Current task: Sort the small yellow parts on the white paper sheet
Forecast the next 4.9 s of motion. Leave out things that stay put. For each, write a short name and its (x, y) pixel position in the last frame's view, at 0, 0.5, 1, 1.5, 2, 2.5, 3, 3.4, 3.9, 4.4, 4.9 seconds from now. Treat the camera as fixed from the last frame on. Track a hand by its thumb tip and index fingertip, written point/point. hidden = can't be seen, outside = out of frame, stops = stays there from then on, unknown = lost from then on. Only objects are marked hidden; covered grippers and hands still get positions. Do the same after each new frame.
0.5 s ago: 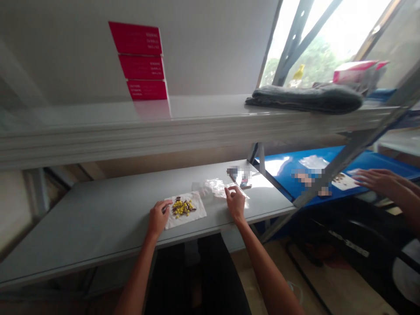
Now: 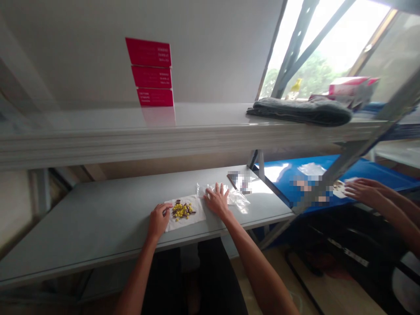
small clear zip bag: hidden (210, 185) (213, 196) (175, 212) (175, 215) (172, 216) (159, 219) (160, 218) (161, 219) (163, 218) (167, 216)
left hand: (168, 209)/(174, 206) (168, 209)/(174, 207) (170, 205)/(172, 202) (173, 208)/(173, 215) (172, 209)/(171, 212) (171, 209)/(169, 203) (162, 209)/(160, 204) (161, 209)/(160, 205) (163, 209)/(162, 207) stops
right hand: (205, 195)/(207, 190) (214, 184)/(212, 183) (216, 192)/(212, 199) (182, 204)/(180, 208) (180, 207)/(178, 207) (176, 210)/(177, 214) (181, 215)/(178, 216) (175, 218)/(174, 216) (176, 218)/(174, 216) (179, 211)/(176, 213) (172, 216)/(169, 213)

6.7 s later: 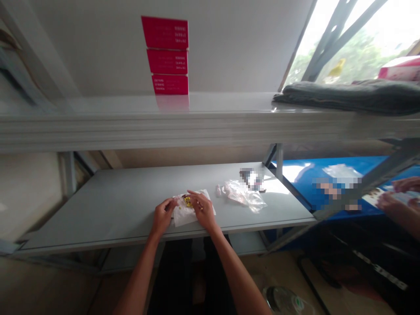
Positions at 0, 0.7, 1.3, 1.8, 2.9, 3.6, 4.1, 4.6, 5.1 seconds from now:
right hand: (193, 200)/(187, 197) (208, 206)/(205, 207) (190, 200)/(186, 201) (204, 209)/(201, 211) (204, 209)/(201, 209) (187, 207)/(184, 208) (196, 206)/(192, 207) (197, 208)/(194, 209) (183, 204)/(181, 207)

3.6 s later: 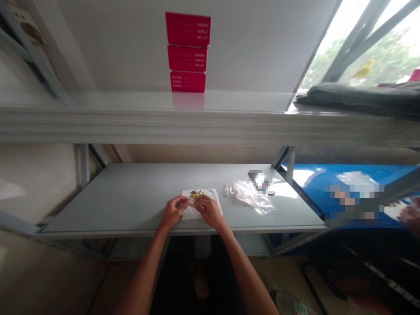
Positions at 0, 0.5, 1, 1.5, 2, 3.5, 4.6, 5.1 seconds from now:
small clear zip bag: (187, 210) (186, 209) (185, 209) (187, 208) (198, 212) (196, 217) stops
right hand: (195, 204)/(192, 205) (203, 204)/(200, 205) (204, 206)/(202, 207) (192, 201)/(189, 204) (204, 202)/(206, 206) (201, 205)/(201, 212) stops

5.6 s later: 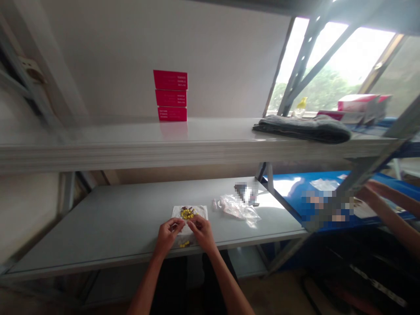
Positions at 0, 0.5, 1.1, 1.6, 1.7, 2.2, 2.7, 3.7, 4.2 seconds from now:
small clear zip bag: (184, 234) (184, 234) (184, 235) (184, 234) (185, 234) (186, 235) (181, 231) (154, 218) (153, 218)
left hand: (185, 222)/(184, 223) (184, 222)/(183, 223) (184, 223)/(184, 225) (185, 223)/(185, 224) (184, 222)/(184, 223) (185, 223)/(185, 226) (173, 217)/(174, 224) (173, 224)/(173, 211) (175, 224)/(175, 214)
right hand: (188, 222)/(189, 225) (189, 221)/(189, 226) (189, 222)/(188, 226) (188, 222)/(187, 227) (190, 221)/(190, 227) (191, 221)/(190, 232) (196, 215)/(188, 229) (224, 197)/(229, 186) (227, 197)/(224, 190)

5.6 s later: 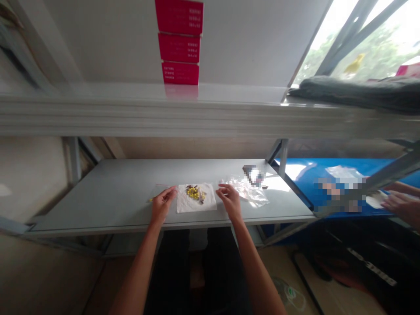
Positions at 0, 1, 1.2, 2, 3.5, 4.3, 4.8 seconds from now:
small clear zip bag: (176, 195) (179, 202) (179, 201) (180, 203) (180, 203) (181, 203) (178, 205)
left hand: (176, 192)/(176, 187) (181, 196)/(181, 192) (182, 196)/(181, 192) (183, 196)/(182, 190) (181, 194)/(181, 192) (181, 196)/(180, 195) (182, 196)/(181, 197)
right hand: (219, 190)/(219, 186) (203, 200)/(200, 199) (203, 201)/(200, 201) (187, 200)/(180, 199) (188, 200)/(182, 193) (204, 196)/(201, 197) (193, 196)/(190, 197)

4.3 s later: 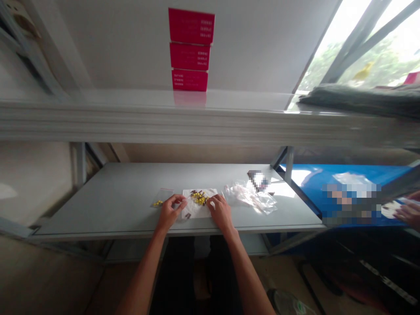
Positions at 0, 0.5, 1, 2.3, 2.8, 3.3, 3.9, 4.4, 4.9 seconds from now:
right hand: (209, 202)/(206, 203) (198, 202)/(195, 203) (208, 199)/(204, 198) (213, 199)/(209, 199) (209, 202)/(206, 204) (192, 204)/(192, 198) (193, 208)/(187, 203) (202, 202)/(197, 203) (192, 204)/(191, 206)

